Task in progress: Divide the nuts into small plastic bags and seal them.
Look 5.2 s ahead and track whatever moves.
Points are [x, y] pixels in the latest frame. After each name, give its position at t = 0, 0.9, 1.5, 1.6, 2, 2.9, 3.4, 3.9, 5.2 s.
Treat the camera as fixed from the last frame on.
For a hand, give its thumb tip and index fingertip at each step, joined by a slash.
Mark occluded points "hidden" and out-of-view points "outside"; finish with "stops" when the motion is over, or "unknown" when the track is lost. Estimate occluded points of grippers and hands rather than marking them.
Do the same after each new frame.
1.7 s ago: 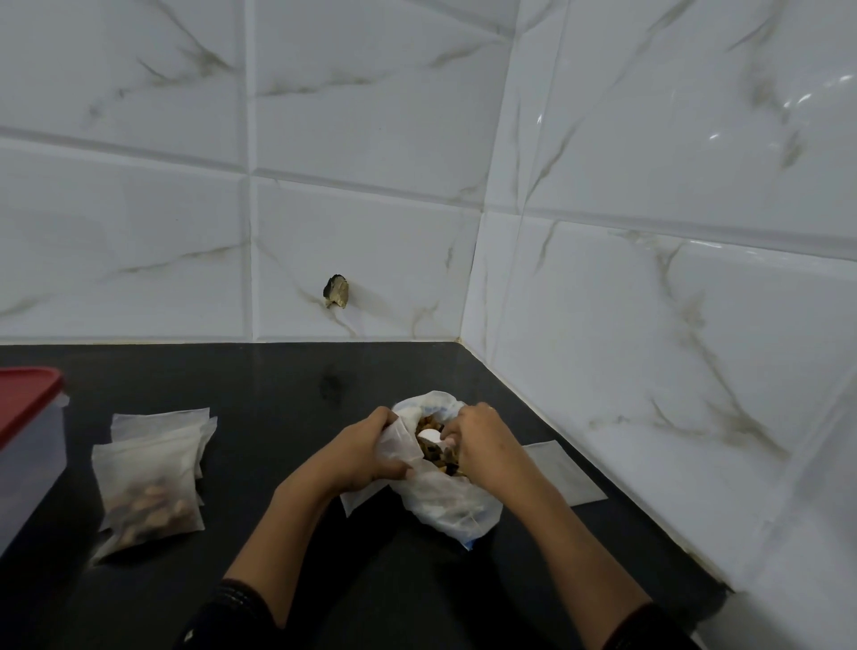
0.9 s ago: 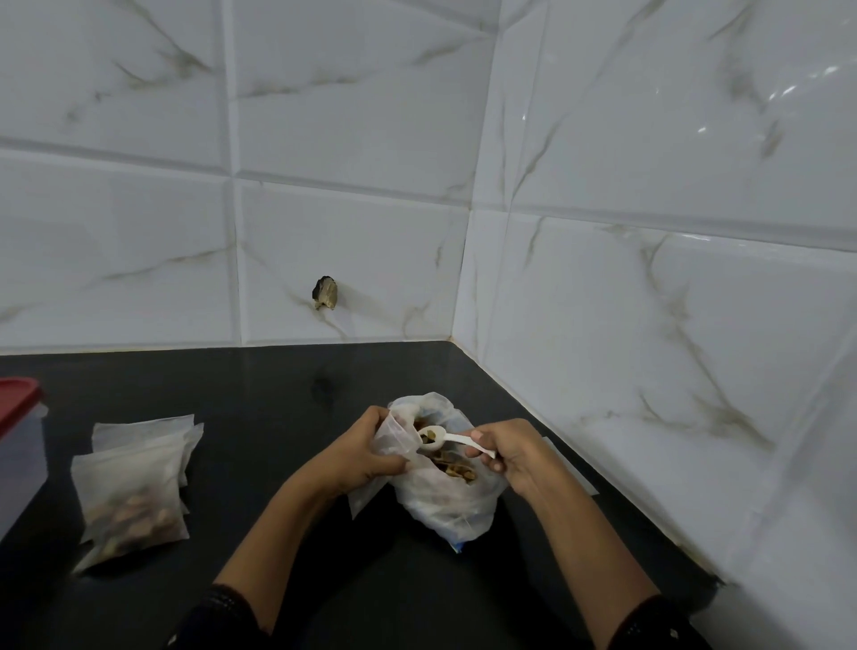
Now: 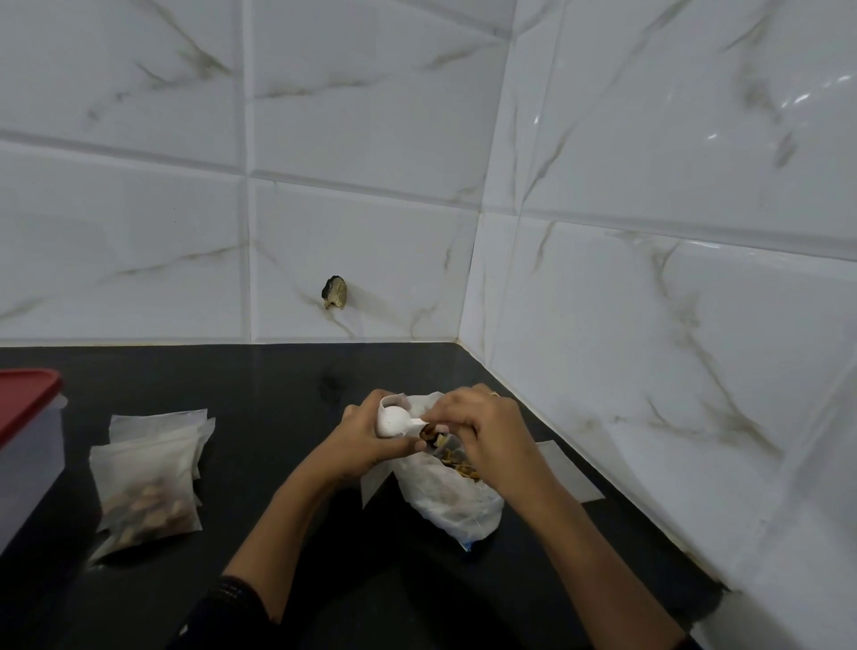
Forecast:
white plastic measuring spoon: [411, 422] [475, 454] [470, 450] [472, 454] [477, 457] [438, 411] [424, 408] [477, 455] [478, 452]
small clear zip bag: [384, 446] [382, 468] [410, 452] [405, 454] [399, 455] [399, 445] [393, 437] [391, 459] [393, 456]
left hand: [430, 447]/[412, 407] [420, 469]/[395, 419] [431, 462]/[424, 423] [429, 461]/[422, 421] [429, 460]/[411, 416] [448, 446]/[421, 398] [434, 433]/[413, 387] [418, 470]/[401, 425] [437, 464]/[410, 414]
right hand: [456, 415]/[424, 413] [495, 445]/[478, 443] [491, 442]/[479, 447] [490, 444]/[481, 447] [501, 461]/[482, 458] [458, 405]/[439, 404] [460, 407]/[437, 399] [490, 449]/[480, 434] [503, 459]/[485, 458]

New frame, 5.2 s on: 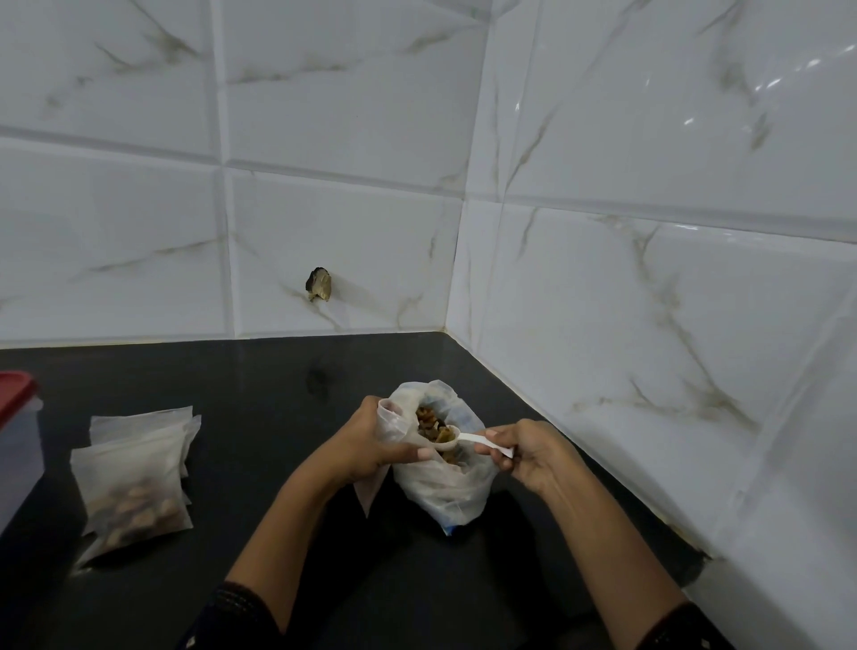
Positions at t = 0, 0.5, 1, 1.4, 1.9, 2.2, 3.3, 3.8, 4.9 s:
white plastic measuring spoon: [469, 438] [471, 397] [413, 403] [415, 386] [449, 419] [448, 427] stops
small clear zip bag: [384, 446] [395, 430] [387, 429] [387, 426] [394, 442] [417, 437] [310, 421] [307, 429] [316, 431]
left hand: [428, 451]/[400, 404] [442, 440]/[409, 392] [426, 428]/[404, 387] [423, 419]/[401, 383] [427, 440]/[399, 402] [450, 436]/[416, 404] [301, 390]/[301, 390] [300, 391]/[308, 390] [310, 395]/[318, 396]
right hand: [493, 444]/[475, 444] [495, 400]/[478, 399] [440, 393]/[420, 388] [449, 388]/[428, 377] [463, 417]/[449, 409] [465, 425]/[444, 423] [332, 391]/[338, 369] [329, 393]/[336, 386] [324, 398]/[324, 404]

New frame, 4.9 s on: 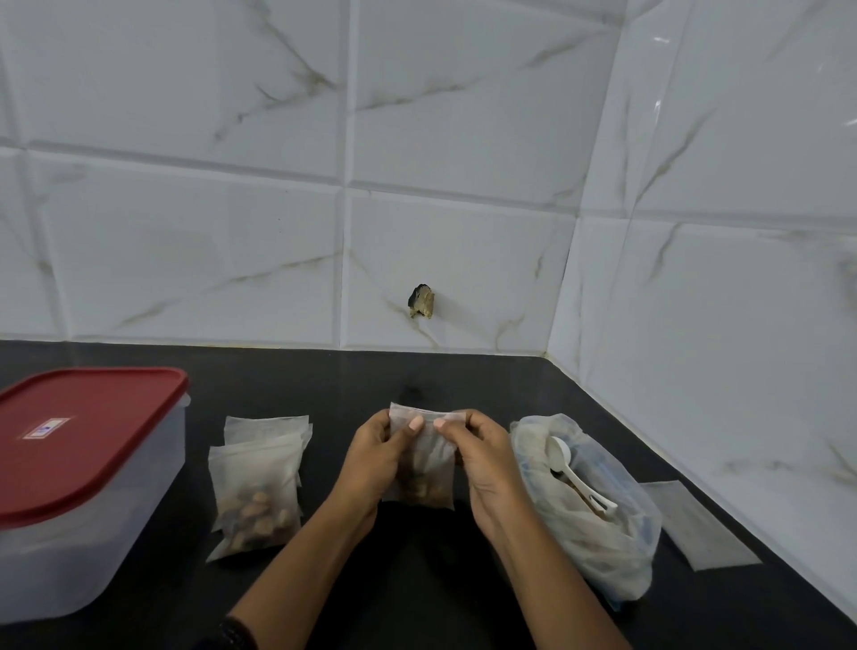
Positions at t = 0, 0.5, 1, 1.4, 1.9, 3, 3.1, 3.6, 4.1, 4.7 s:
small clear zip bag: [424, 457] [421, 457] [420, 455] [419, 456] [427, 455] [422, 450] [422, 447] [417, 450] [323, 495] [246, 498]
left hand: [420, 417]/[426, 419] [401, 409]/[407, 414] [404, 408]/[411, 416] [394, 408]/[404, 415] [420, 415]/[425, 421] [402, 410]/[406, 429] [400, 407]/[408, 425] [403, 424]/[398, 419] [306, 473]/[272, 427] [243, 483]/[212, 453]
right hand: [433, 422]/[435, 428] [428, 418]/[425, 420] [436, 422]/[436, 431] [427, 423]/[424, 425] [435, 421]/[432, 428] [446, 420]/[445, 427] [448, 415]/[444, 420] [441, 450]/[439, 438] [363, 492]/[356, 469] [289, 505]/[296, 459]

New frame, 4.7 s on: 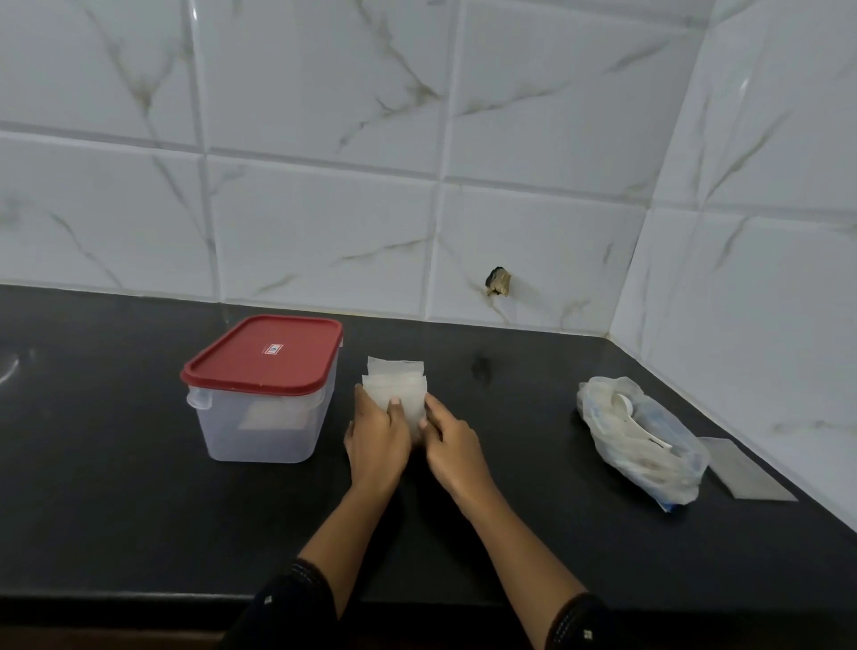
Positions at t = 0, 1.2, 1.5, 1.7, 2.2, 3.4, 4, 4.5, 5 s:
small clear zip bag: [398, 406] [403, 412] [415, 416] stops
small clear zip bag: [743, 469] [743, 469] [743, 469] [743, 469] [743, 469] [751, 430] [621, 406] [617, 406] [564, 427]
left hand: [390, 399]/[362, 380] [381, 362]/[364, 354] [386, 367]/[361, 336] [417, 374]/[389, 335] [608, 385]/[574, 340] [712, 408]/[731, 395] [626, 387]/[634, 361] [660, 421]/[641, 385] [614, 432]/[589, 399]
right hand: [420, 417]/[420, 390] [429, 361]/[427, 359] [427, 375]/[433, 354] [450, 383]/[457, 353] [655, 390]/[660, 365] [772, 428]/[789, 397] [641, 388]/[641, 394] [652, 352]/[614, 391] [651, 431]/[642, 428]

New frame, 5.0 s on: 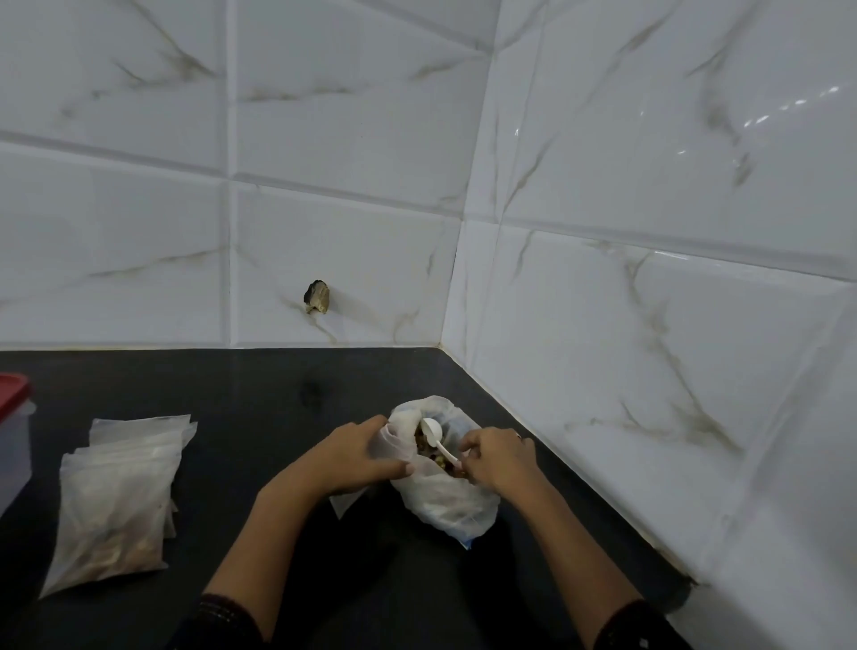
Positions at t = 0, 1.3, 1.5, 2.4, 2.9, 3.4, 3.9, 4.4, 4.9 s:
white plastic measuring spoon: [441, 445] [420, 434] [420, 434] [421, 435] [444, 434] [451, 408] [406, 423] [435, 404] [423, 419]
small clear zip bag: [374, 465] [362, 469] [368, 464] [368, 450] [368, 444] [384, 436] [377, 443] [382, 439] [360, 471]
white plastic bag of nuts: [443, 470] [428, 466] [431, 469] [430, 461] [437, 463] [442, 466] [442, 466] [442, 466] [422, 462]
left hand: [418, 466]/[399, 428] [401, 462]/[393, 442] [402, 453]/[392, 436] [400, 433]/[399, 417] [391, 421]/[391, 407] [423, 439]/[395, 401] [413, 442]/[395, 405] [417, 433]/[394, 403] [391, 449]/[373, 422]
right hand: [460, 454]/[454, 450] [446, 438]/[435, 435] unknown

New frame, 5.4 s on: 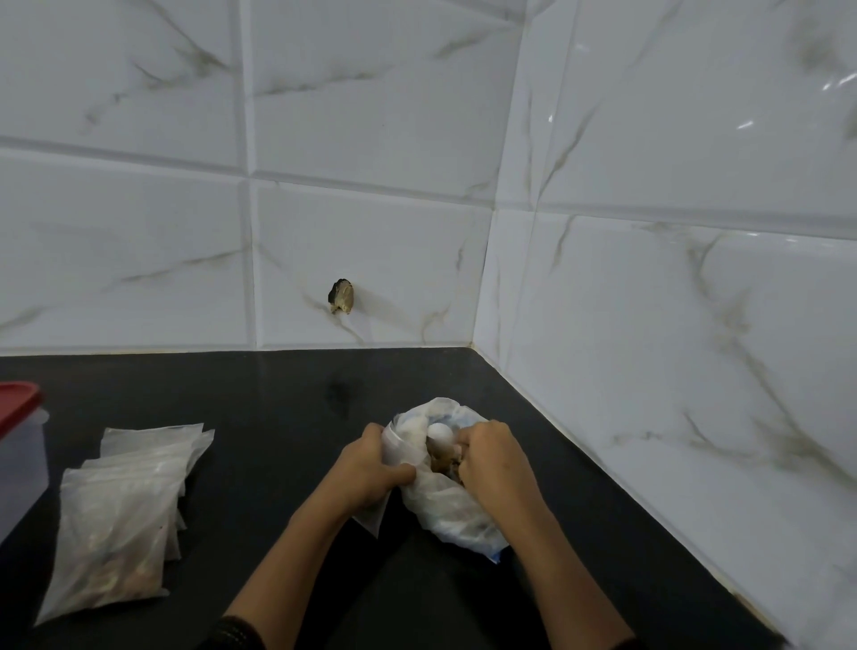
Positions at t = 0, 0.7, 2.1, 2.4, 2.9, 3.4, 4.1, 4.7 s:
white plastic measuring spoon: [446, 436] [467, 445] [423, 435] [445, 416] [490, 463] [484, 480] [477, 466] [486, 475]
small clear zip bag: [382, 485] [404, 463] [394, 458] [400, 452] [400, 468] [399, 499] [414, 502] [421, 491]
white plastic bag of nuts: [446, 477] [461, 482] [465, 486] [465, 486] [465, 486] [459, 489] [455, 472] [459, 472]
left hand: [412, 464]/[395, 432] [424, 454]/[419, 422] [433, 452]/[413, 413] [434, 447]/[413, 407] [435, 460]/[398, 419] [422, 479]/[402, 439] [442, 466]/[396, 434] [437, 477]/[420, 434]
right hand: [463, 441]/[449, 429] [488, 449]/[469, 448] [462, 435]/[437, 425] [473, 420]/[456, 413] [512, 451]/[498, 440] [502, 457]/[485, 455] [496, 445]/[486, 447] [513, 460]/[492, 460]

